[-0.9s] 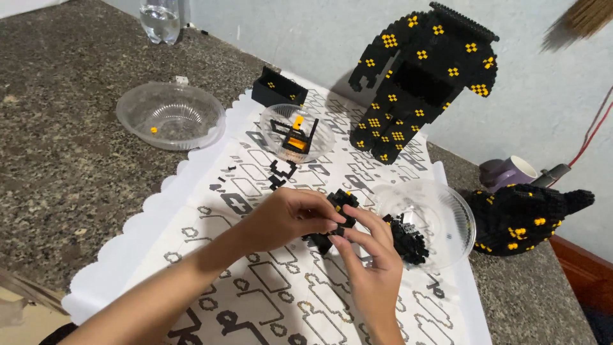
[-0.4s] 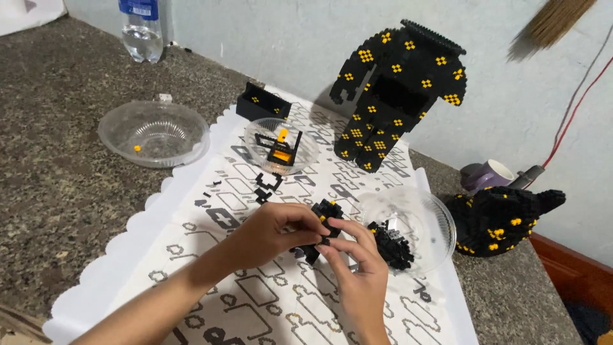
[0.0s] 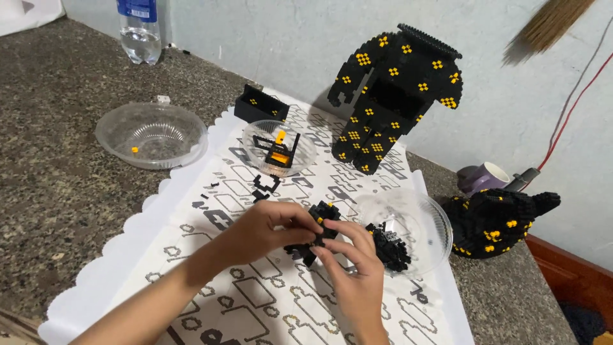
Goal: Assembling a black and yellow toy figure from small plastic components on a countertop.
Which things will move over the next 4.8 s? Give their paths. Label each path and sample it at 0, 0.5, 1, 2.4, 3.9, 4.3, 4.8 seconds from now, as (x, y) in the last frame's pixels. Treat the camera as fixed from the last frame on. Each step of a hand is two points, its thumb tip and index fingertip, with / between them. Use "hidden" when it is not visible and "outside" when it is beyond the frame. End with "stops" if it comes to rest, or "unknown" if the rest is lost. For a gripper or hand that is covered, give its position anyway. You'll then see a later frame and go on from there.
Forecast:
black and yellow brick arm section: (316, 228) (316, 228) (316, 228) (316, 228) (316, 236) stops
left hand: (312, 239)/(319, 235) (313, 238)/(320, 237) (318, 247)/(327, 244) (260, 210)/(266, 227) (301, 210)/(309, 207) (307, 223)/(314, 216) (310, 229)/(314, 222)
right hand: (316, 249)/(317, 249) (316, 249)/(314, 245) (322, 250)/(321, 251) (342, 238)/(336, 230) (306, 255)/(334, 212) (306, 258)/(333, 214) (305, 261)/(330, 217)

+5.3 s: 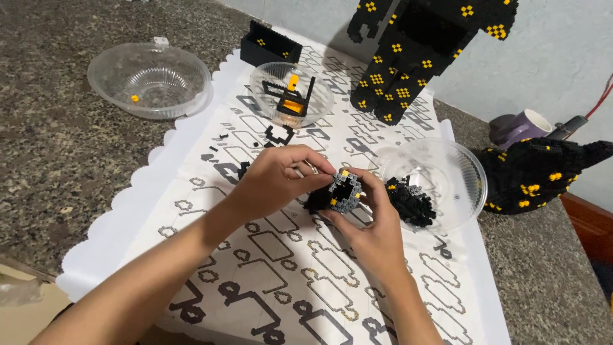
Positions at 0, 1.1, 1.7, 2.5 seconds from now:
left hand: (327, 176)/(334, 170) (328, 188)/(328, 179) stops
right hand: (324, 215)/(352, 167) (332, 204)/(347, 172) (331, 208)/(348, 173) (328, 215)/(346, 180)

